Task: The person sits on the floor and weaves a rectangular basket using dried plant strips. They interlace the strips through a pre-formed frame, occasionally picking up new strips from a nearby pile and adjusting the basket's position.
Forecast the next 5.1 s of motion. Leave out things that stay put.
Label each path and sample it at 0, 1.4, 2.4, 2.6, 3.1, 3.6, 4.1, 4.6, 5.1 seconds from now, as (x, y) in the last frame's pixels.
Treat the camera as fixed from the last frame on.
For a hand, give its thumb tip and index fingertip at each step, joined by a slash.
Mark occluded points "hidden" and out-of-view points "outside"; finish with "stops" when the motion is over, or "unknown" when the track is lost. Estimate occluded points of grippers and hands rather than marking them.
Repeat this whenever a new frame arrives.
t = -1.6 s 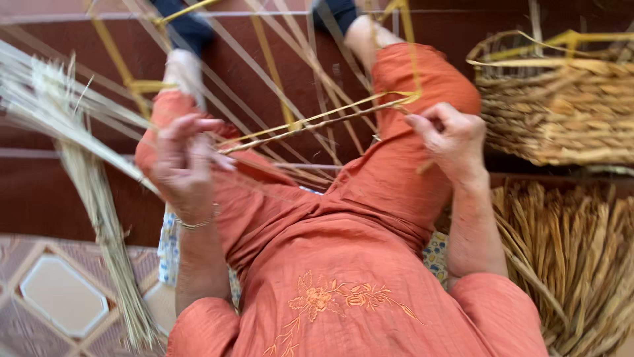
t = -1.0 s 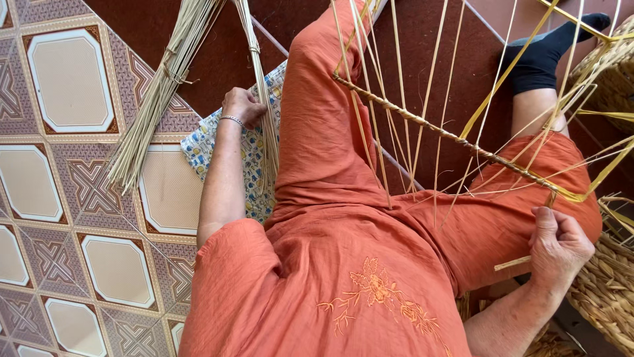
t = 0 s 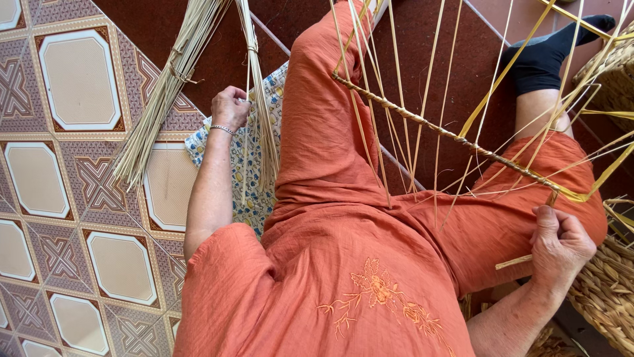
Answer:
yellow wire basket frame with reed spokes: (485, 79) (484, 82) (477, 79) (471, 83) (455, 64) (460, 55) (479, 62) (473, 57) (468, 58)
thin pale reed: (247, 109) (248, 93) (75, 281) (93, 217) (558, 75) (544, 87) (578, 113) (555, 114) (540, 103)
brown dried binding strip: (537, 233) (540, 233) (535, 225) (531, 231) (502, 232) (483, 225) (492, 232) (515, 229) (582, 180)
left hand: (249, 99)/(249, 94) (239, 196)/(243, 196) (68, 294)/(78, 289) (45, 216)/(49, 207) (569, 175)/(601, 185) (518, 174)/(524, 169) (531, 167)/(544, 167) (507, 175)/(504, 177) (501, 185)/(512, 174)
right hand: (542, 209)/(536, 213) (546, 213)/(541, 213) (540, 201)/(533, 206) (539, 203)/(534, 207) (501, 217)/(502, 215) (482, 210)/(484, 210) (498, 214)/(486, 225) (530, 223)/(509, 226) (591, 229)/(547, 201)

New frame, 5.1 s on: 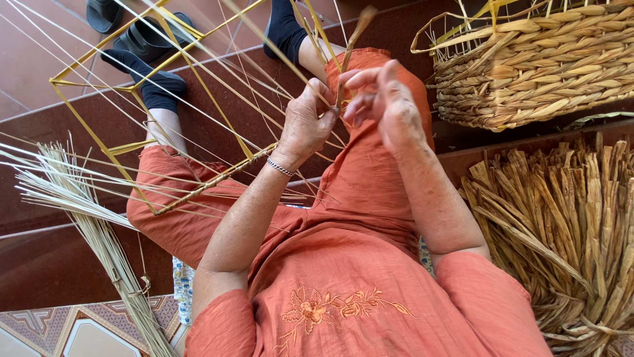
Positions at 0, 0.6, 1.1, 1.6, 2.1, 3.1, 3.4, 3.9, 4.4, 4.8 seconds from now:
thin pale reed: (275, 50) (279, 52) (266, 50) (275, 55) (283, 59) (299, 41) (293, 43) (310, 36) (310, 37) (309, 43)
brown dried binding strip: (350, 52) (324, 70) (333, 110) (339, 121) (362, 112) (353, 109) (363, 107) (344, 84) (350, 115) (374, 115)
left hand: (339, 106)/(330, 95) (340, 111)/(339, 106) (334, 114)/(329, 109) (331, 110)/(332, 94) (338, 119)/(339, 85) (346, 112)/(352, 111) (350, 105)/(341, 87) (350, 105)/(342, 98) (347, 111)/(347, 113) (357, 112)/(346, 100)
right hand: (398, 64)/(359, 84) (344, 126)/(342, 120) (341, 126)/(343, 118) (337, 130)/(347, 121) (370, 115)/(367, 107) (357, 119)/(365, 109) (370, 106)/(369, 105) (330, 70)/(339, 57) (351, 131)/(359, 116) (365, 119)/(368, 116)

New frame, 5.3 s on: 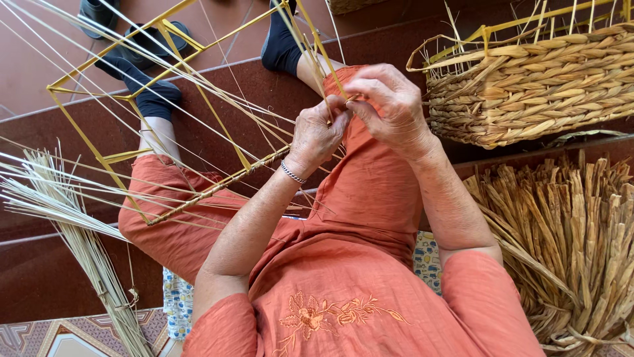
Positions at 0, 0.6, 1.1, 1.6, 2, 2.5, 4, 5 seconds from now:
thin pale reed: (302, 52) (298, 45) (301, 50) (297, 56) (293, 58) (292, 61) (314, 67) (305, 67)
brown dried binding strip: (351, 99) (350, 100) (355, 105) (349, 109) (349, 112) (351, 116) (376, 130) (363, 125)
left hand: (350, 112)/(346, 108) (352, 112)/(345, 113) (355, 114)/(347, 118) (347, 119)/(343, 123) (348, 121)/(346, 125) (348, 127)/(352, 126) (355, 127)/(351, 118) (354, 126)/(352, 122)
right hand: (346, 100)/(349, 86) (351, 90)/(353, 84) (361, 96)/(360, 93) (358, 104)/(353, 99) (357, 105)/(355, 98) (354, 123)/(351, 106) (400, 116)/(391, 128) (362, 101)/(360, 97)

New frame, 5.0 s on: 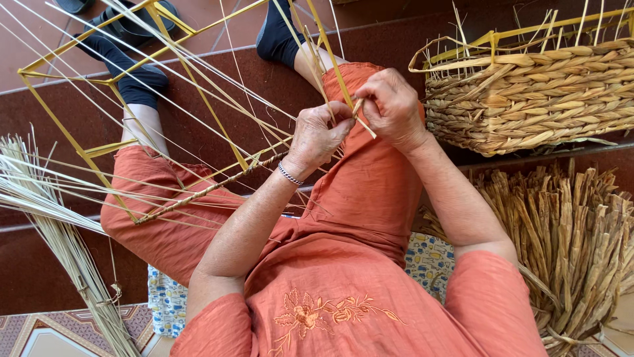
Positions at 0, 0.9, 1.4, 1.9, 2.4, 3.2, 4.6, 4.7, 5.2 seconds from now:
thin pale reed: (305, 55) (313, 51) (303, 53) (305, 57) (301, 56) (303, 56) (299, 65) stops
brown dried binding strip: (363, 119) (355, 114) (355, 120) (360, 104) (351, 103) (363, 96) (357, 101) (359, 99) (354, 90)
right hand: (363, 94)/(361, 89) (361, 95)/(356, 91) (357, 107)/(355, 96) (371, 86)/(364, 76) (360, 115)/(354, 109) (362, 116)/(359, 88) (357, 114)/(362, 97) (356, 111)/(362, 95) (363, 96)/(365, 95)

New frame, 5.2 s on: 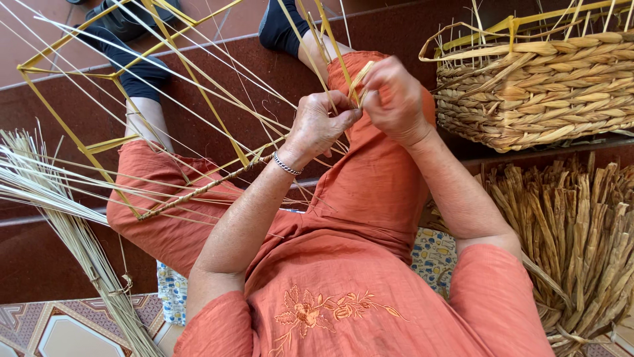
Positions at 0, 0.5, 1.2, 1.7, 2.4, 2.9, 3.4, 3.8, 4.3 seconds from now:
yellow wire basket frame with reed spokes: (193, 79) (194, 80) (193, 82) (195, 82) (196, 84) (194, 81) (191, 83) (211, 86) (235, 52)
thin pale reed: (305, 50) (320, 49) (303, 51) (294, 52) (296, 56) (311, 54) (309, 57) (309, 25) (312, 6)
brown dried binding strip: (362, 77) (359, 81) (354, 100) (353, 103) (356, 107) (360, 112) (366, 130) (378, 114) (392, 93)
left hand: (358, 112)/(356, 114) (362, 110)/(354, 111) (356, 111)/(350, 111) (352, 112)/(345, 113) (355, 118)/(349, 118) (362, 125)/(351, 96) (358, 125)/(347, 104) (365, 98)/(342, 56) (119, 162)/(116, 159)
right hand: (370, 83)/(373, 83) (363, 90)/(349, 75) (359, 94)/(357, 87) (363, 104)/(358, 94) (360, 113)/(363, 93) (365, 111)/(376, 116) (372, 148)/(390, 159) (384, 111)/(393, 126) (383, 63)/(373, 60)

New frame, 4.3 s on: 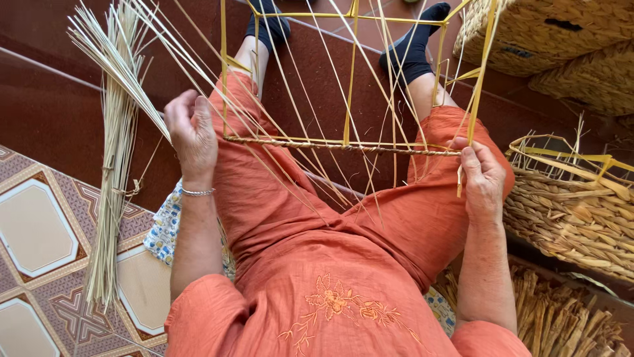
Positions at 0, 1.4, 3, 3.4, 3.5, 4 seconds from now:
yellow wire basket frame with reed spokes: (352, 69) (354, 70) (260, 43) (218, 56) (212, 69) (242, 92)
second brown dried strip: hidden hidden hidden (448, 347) (449, 345) (462, 323)
left hand: (205, 98)/(199, 93) (412, 64)/outside (227, 2)/(234, 3) outside outside/(230, 1) (239, 34)/(245, 32)
right hand: (468, 150)/(459, 142) (415, 127)/(419, 105) (395, 277)/(398, 274) (423, 315)/(424, 317) (424, 314)/(428, 316) (436, 292)/(440, 295)

